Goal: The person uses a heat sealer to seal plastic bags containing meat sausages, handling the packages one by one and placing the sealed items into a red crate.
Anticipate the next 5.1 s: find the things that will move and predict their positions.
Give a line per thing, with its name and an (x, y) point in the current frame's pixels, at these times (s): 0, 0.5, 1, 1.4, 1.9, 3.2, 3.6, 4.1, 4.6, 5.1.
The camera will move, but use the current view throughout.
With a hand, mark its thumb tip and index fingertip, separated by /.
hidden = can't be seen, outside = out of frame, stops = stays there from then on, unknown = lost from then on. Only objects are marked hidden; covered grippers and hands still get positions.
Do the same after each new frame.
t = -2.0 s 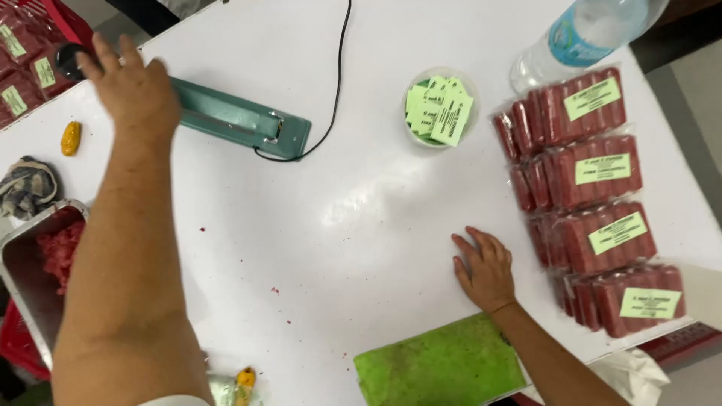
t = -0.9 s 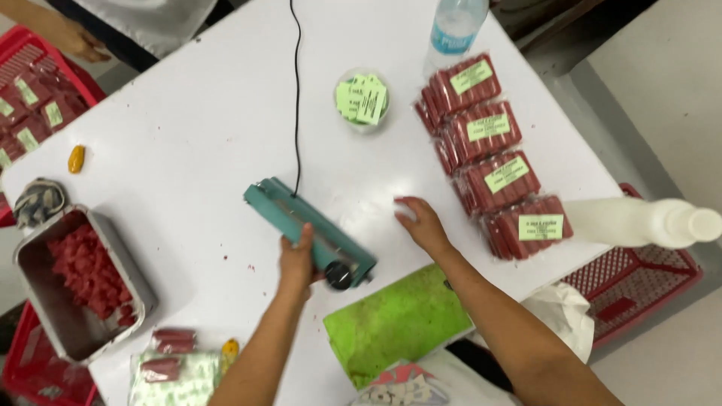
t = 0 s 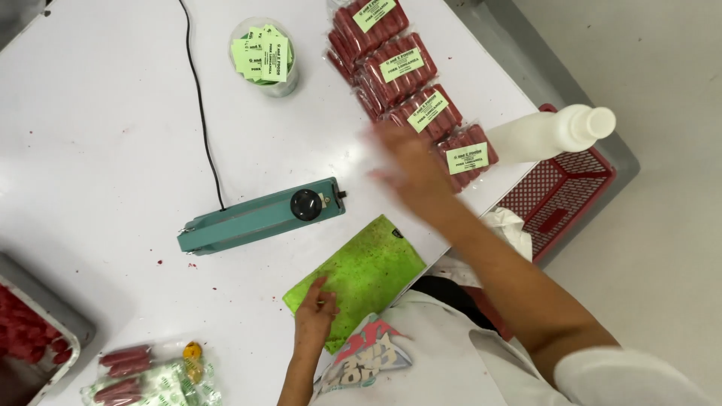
teal heat sealer: (262, 217) (262, 217) (262, 217) (262, 217) (262, 217) (237, 225) (249, 221) (256, 215) (254, 213) (250, 213)
labeled sausage pack: (465, 156) (449, 185) (347, 261) (347, 277) (335, 268) (271, 237) (271, 241) (275, 242) (276, 245) (269, 246)
left hand: (331, 296)/(325, 278) (437, 227)/(443, 226) (327, 260)/(328, 254) (308, 280)/(318, 256) (295, 308)/(306, 320) (260, 252)/(252, 247) (254, 258)/(250, 254) stops
right hand: (373, 169)/(364, 132) (449, 189)/(468, 175) (398, 232)/(400, 184) (367, 263)/(357, 219) (359, 275)/(343, 242) (262, 231)/(259, 221) (280, 206)/(279, 200) (294, 196)/(285, 201) (293, 195)/(287, 202) (299, 193)/(282, 200)

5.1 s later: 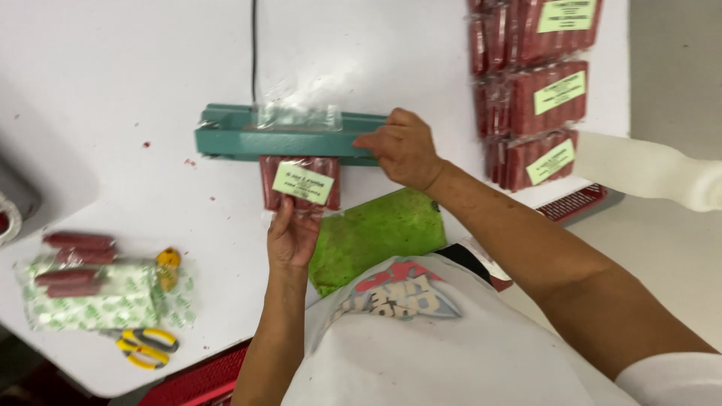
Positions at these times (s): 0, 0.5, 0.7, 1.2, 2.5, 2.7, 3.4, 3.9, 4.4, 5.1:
teal heat sealer: (296, 135) (292, 140) (296, 140) (305, 147) (305, 147) (305, 147) (296, 145) (295, 133) stops
labeled sausage pack: (300, 179) (299, 178) (300, 174) (326, 240) (241, 262) stops
labeled sausage pack: (544, 159) (544, 159) (544, 159) (544, 159) (477, 223) (414, 235) (310, 181) stops
left hand: (288, 197)/(285, 186) (296, 197)/(292, 184) (304, 199)/(298, 179) (324, 263)/(315, 236) (461, 234)/(466, 205) (412, 246)/(409, 216) (304, 196)/(285, 171) (301, 189)/(290, 175) stops
right hand: (377, 139)/(353, 141) (372, 139)/(352, 145) (382, 137)/(354, 145) (355, 249)/(340, 221) (478, 255)/(496, 219) (485, 239)/(500, 213) (342, 162)/(345, 154) (367, 140)/(360, 140) stops

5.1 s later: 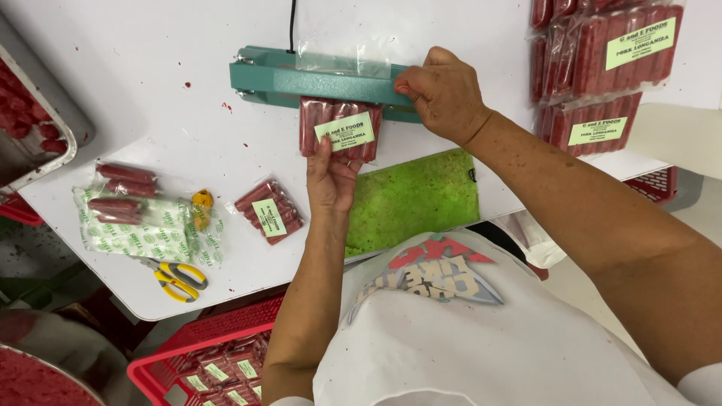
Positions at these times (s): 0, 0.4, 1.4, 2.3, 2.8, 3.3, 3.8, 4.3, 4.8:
labeled sausage pack: (340, 127) (341, 155) (263, 215) stops
labeled sausage pack: (594, 125) (594, 125) (596, 129) (426, 191) (384, 156) (343, 125) stops
left hand: (328, 139)/(322, 125) (333, 164)/(325, 138) (250, 208)/(225, 209) (410, 193)/(402, 175) (362, 159)/(366, 135) (312, 138)/(319, 121) (313, 137)/(315, 127) stops
right hand: (401, 82)/(399, 87) (389, 128)/(375, 62) (569, 162)/(599, 133) (503, 207)/(522, 168) (381, 117)/(382, 108) (402, 85)/(392, 85) stops

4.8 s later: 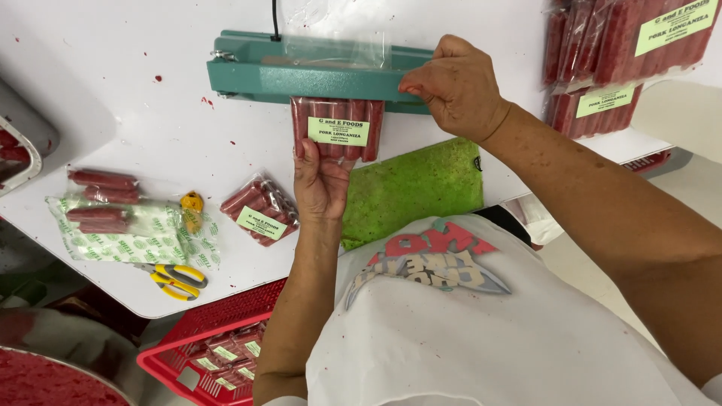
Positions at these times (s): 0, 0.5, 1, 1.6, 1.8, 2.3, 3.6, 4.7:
teal heat sealer: (325, 72) (327, 81) (342, 91) (342, 91) (342, 91) (342, 91) (327, 82) (327, 74)
labeled sausage pack: (337, 127) (339, 130) (314, 259) (255, 216) stops
labeled sausage pack: (598, 108) (598, 108) (598, 108) (598, 108) (598, 108) (563, 154) (334, 122) (332, 125)
left hand: (310, 143)/(312, 130) (331, 149)/(318, 122) (295, 249)/(293, 226) (239, 212)/(215, 213) (242, 231)/(201, 238) (426, 236)/(458, 203) (300, 144)/(307, 114) (302, 135)/(309, 111)
right hand: (412, 81)/(402, 86) (404, 100)/(394, 79) (331, 299)/(312, 241) (489, 200)/(496, 182) (605, 127)/(689, 98) (566, 161)/(590, 148) (385, 87)/(412, 98) (402, 74)/(409, 78)

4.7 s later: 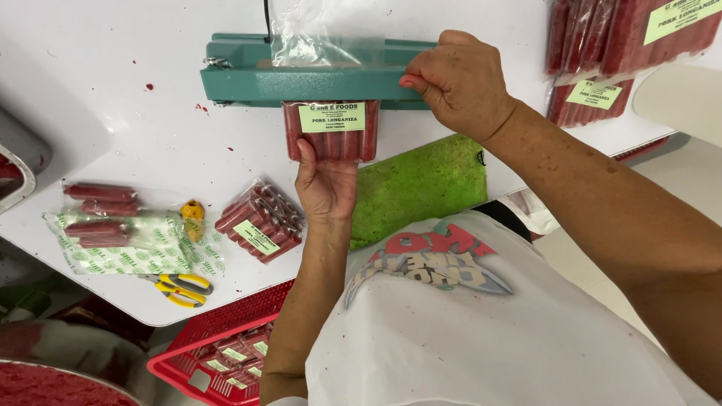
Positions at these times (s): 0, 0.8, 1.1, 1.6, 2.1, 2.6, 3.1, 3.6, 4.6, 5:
teal heat sealer: (325, 77) (323, 66) (330, 94) (349, 99) (349, 99) (349, 99) (341, 97) (328, 82) (325, 69) (328, 67)
labeled sausage pack: (332, 129) (332, 119) (346, 173) (295, 293) (258, 233) stops
labeled sausage pack: (591, 99) (591, 99) (591, 99) (591, 99) (590, 95) (531, 170) (398, 188) (339, 118) stops
left hand: (302, 142)/(308, 116) (319, 146)/(313, 117) (326, 207)/(319, 156) (274, 301)/(270, 262) (247, 230)/(193, 253) (476, 218)/(469, 179) (389, 197)/(378, 171) (314, 146)/(310, 116) stops
right hand: (404, 77)/(410, 80) (400, 60)/(415, 66) (396, 131)/(410, 78) (388, 312)/(369, 273) (580, 97)/(656, 70) (539, 186)/(561, 169) (472, 152)/(467, 108) (399, 103)/(393, 96) (421, 57)/(407, 63) (424, 60)/(406, 63)

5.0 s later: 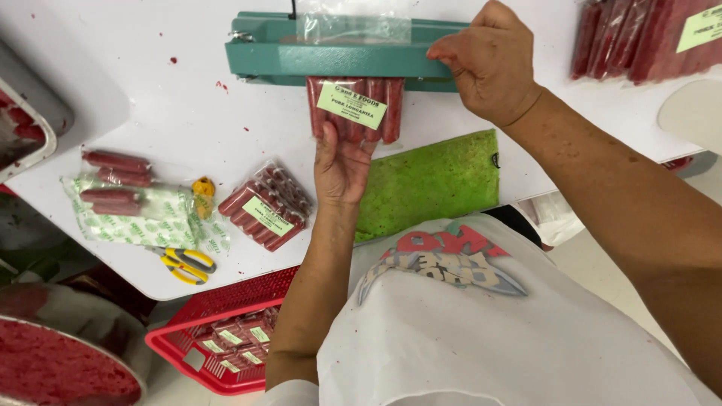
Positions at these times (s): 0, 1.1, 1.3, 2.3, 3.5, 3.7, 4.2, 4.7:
teal heat sealer: (350, 54) (373, 44) stops
labeled sausage pack: (354, 107) (293, 312) (265, 342) (243, 327) (275, 334) (280, 331) (282, 337) (282, 337)
left hand: (331, 126)/(333, 99) (310, 274)/(304, 238) (273, 305)/(268, 269) (241, 313)/(234, 259) (279, 334)/(280, 320) (280, 337)/(294, 310) (257, 304)/(244, 297) (389, 243)/(391, 225)
right hand: (447, 49)/(428, 52) (339, 299)/(316, 242) (332, 334)/(303, 283) (259, 292)/(257, 262) (293, 357)/(285, 361) (283, 339)/(274, 330) (317, 320)/(299, 310) (475, 252)/(470, 231)

